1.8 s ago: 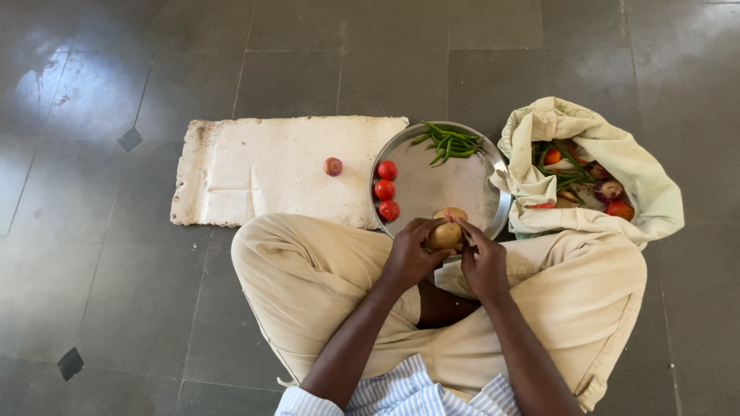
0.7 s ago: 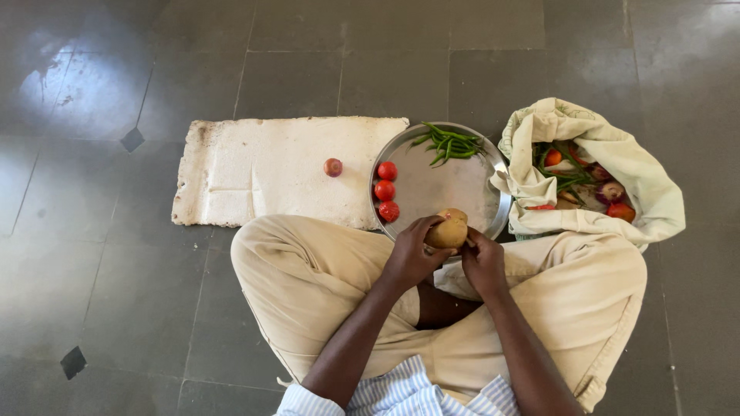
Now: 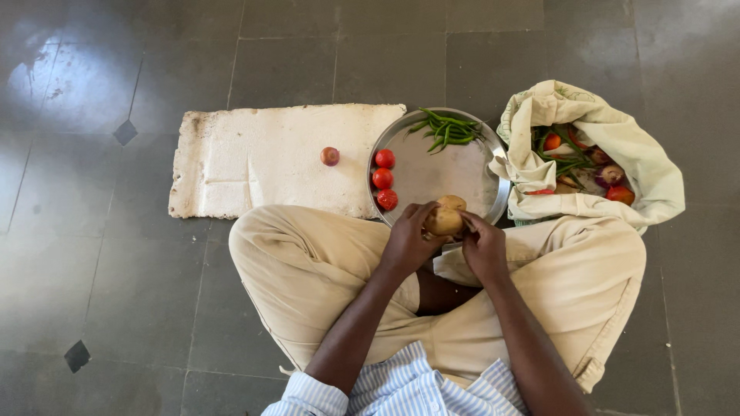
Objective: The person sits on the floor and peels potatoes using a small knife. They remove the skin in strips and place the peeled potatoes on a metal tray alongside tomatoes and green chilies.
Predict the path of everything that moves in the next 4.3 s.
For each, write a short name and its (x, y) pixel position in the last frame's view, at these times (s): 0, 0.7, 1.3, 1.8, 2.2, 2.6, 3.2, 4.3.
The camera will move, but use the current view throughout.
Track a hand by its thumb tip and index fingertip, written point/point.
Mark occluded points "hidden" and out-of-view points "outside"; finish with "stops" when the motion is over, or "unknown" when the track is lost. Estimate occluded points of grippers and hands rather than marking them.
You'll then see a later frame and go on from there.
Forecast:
brown potato: (443, 221) (440, 222) (447, 218) (424, 217) (426, 227) (433, 226) (436, 222) (429, 221)
small frayed red and white cloth: (467, 223) (462, 216) (470, 219) (445, 219) (432, 208) (438, 207) (446, 210) (452, 236)
left hand: (447, 240)/(436, 202) (452, 240)/(441, 205) (452, 234)/(436, 202) (422, 204)/(429, 209) (430, 212)/(434, 217) (422, 215)/(428, 214) (425, 219)/(429, 207) (427, 213)/(416, 205)
right hand: (467, 226)/(459, 209) (463, 228)/(459, 210) (464, 227)/(462, 208) (430, 238)/(443, 208) (426, 250)/(437, 209) (427, 251)/(440, 208) (432, 245)/(442, 210) (447, 227)/(446, 234)

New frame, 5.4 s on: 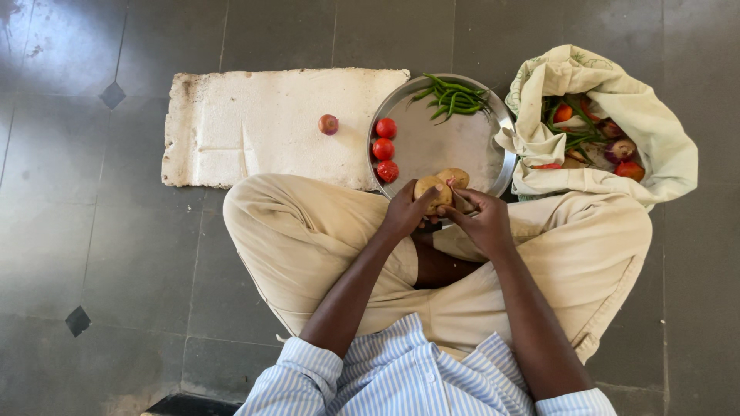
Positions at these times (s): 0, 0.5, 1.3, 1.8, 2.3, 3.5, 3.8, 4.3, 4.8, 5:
small frayed red and white cloth: (456, 193) (446, 180) (456, 194) (451, 187) (450, 187) (442, 184) (446, 184) (452, 186) (461, 201) (461, 202)
left hand: (437, 188)/(436, 191) (441, 192)/(437, 196) (438, 188)/(434, 192) (441, 194)/(434, 201) (440, 193)/(428, 196) (439, 185)/(426, 194) (433, 191)/(424, 183) (436, 187)/(428, 178) stops
right hand: (441, 213)/(450, 185) (440, 213)/(447, 184) (442, 210)/(449, 184) (440, 217)/(448, 183) (440, 216)/(448, 183) (435, 214)/(447, 184) (433, 216)/(449, 181) (445, 207)/(457, 179) (439, 215)/(452, 197) (436, 219)/(454, 203)

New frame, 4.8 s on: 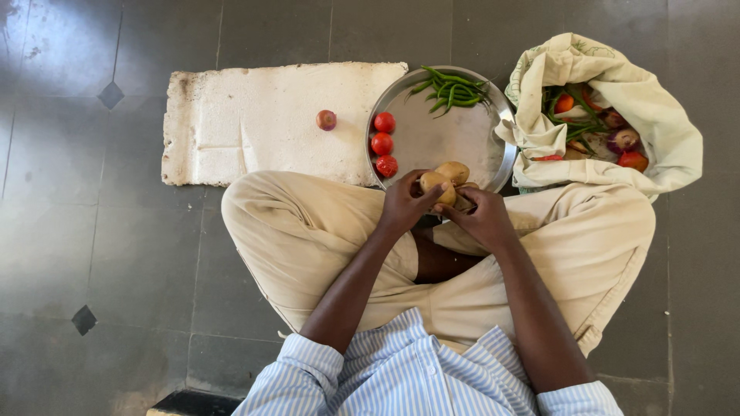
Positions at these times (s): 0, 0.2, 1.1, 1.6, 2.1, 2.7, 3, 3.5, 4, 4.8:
small frayed red and white cloth: (460, 194) (460, 195) (459, 187) (461, 189) (461, 189) (462, 179) (461, 180) (460, 179) (489, 190) (480, 189)
left hand: (443, 185)/(432, 175) (443, 187)/(432, 172) (442, 186)/(431, 169) (443, 189)/(434, 172) (439, 182)/(427, 168) (418, 173)/(419, 164) (425, 175)/(422, 164) (424, 177)/(429, 169) (424, 176)/(429, 169) (444, 192)/(434, 173)
right hand: (438, 208)/(451, 190) (435, 212)/(453, 196) (435, 209)/(456, 194) (436, 214)/(458, 200) (437, 206)/(457, 191) (461, 186)/(462, 187) (458, 188)/(459, 187) (455, 186)/(458, 188) (505, 185)/(491, 185) (494, 184)/(481, 182)

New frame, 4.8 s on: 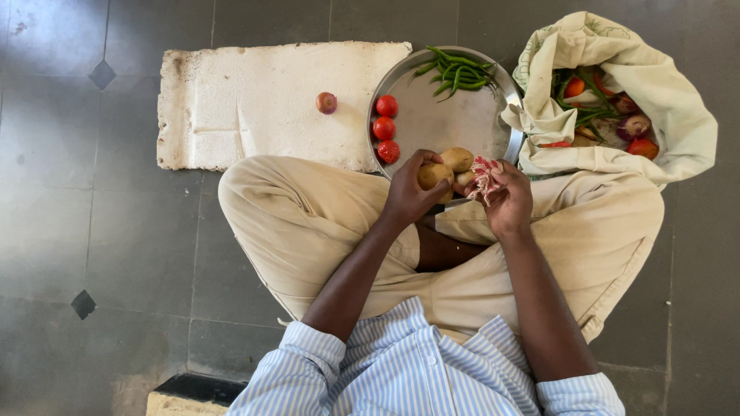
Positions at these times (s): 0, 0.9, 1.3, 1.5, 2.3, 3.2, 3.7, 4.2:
left hand: (448, 180)/(437, 161) (446, 179)/(435, 159) (434, 170)/(431, 156) (437, 172)/(433, 158) (447, 183)/(435, 158) stops
right hand: (500, 172)/(486, 170) (499, 169)/(484, 165) (509, 167)/(494, 164) (508, 165)/(493, 165) (504, 167)/(490, 166) (495, 171)/(478, 167) (495, 171)/(477, 168) (490, 172)/(471, 170)

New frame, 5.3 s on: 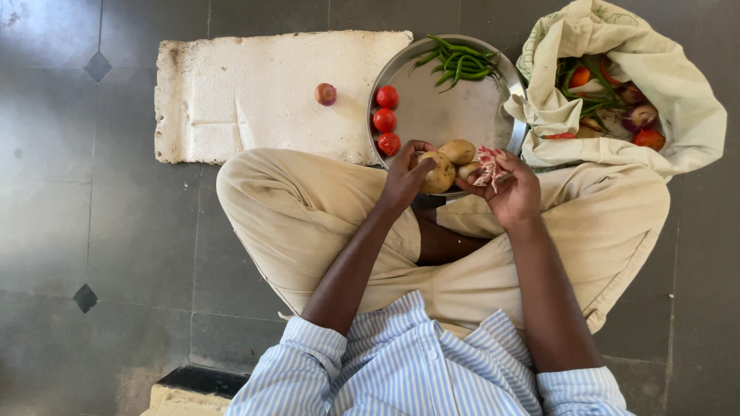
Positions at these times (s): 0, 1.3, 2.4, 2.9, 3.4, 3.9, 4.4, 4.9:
small frayed red and white cloth: (488, 168) (488, 171) (480, 170) (469, 164) (473, 166) (472, 167) (470, 162) (465, 163)
left hand: (435, 160)/(433, 151) (437, 169)/(432, 156) (444, 169)/(425, 150) (423, 154)/(427, 157) (433, 159)/(429, 156) (434, 162)/(438, 163) (443, 169)/(443, 162) (438, 165)/(446, 163)
right hand: (506, 158)/(488, 156) (504, 161)/(486, 160) (496, 161)/(483, 158) (463, 171)/(464, 168) (465, 167)/(473, 164) (463, 168)/(472, 158) (465, 169)/(475, 149) (464, 169)/(468, 153)

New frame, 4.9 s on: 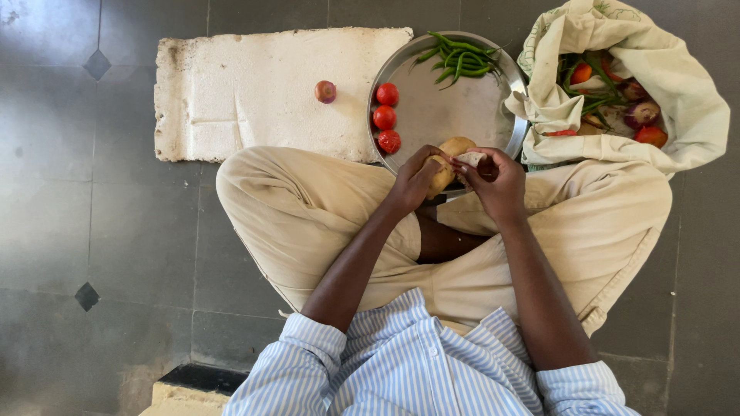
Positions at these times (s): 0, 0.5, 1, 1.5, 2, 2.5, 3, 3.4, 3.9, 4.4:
brown potato: (437, 173) (435, 175) (436, 173) (434, 171) (430, 172) (431, 170) (430, 172) (429, 182) (432, 180) (438, 191)
small frayed red and white cloth: (465, 161) (454, 165) (457, 163) (447, 161) (447, 163) (446, 164) (448, 173) (437, 164) (449, 169) (440, 168)
left hand: (438, 163)/(445, 161) (437, 164)/(439, 155) (439, 163)/(435, 154) (434, 157)/(438, 157) (431, 154)/(425, 153) (430, 152)/(427, 153) (426, 145)/(427, 157) (424, 144)/(438, 162) (427, 155)/(435, 162) (437, 168)/(446, 154)
right hand: (464, 167)/(468, 151) (458, 177)/(451, 157) (462, 172)/(456, 155) (461, 173)/(454, 162) (466, 178)/(452, 156) (464, 182)/(448, 156) (458, 183)/(445, 160) (430, 204)/(433, 159) (431, 202)/(443, 172) (426, 215)/(438, 177)

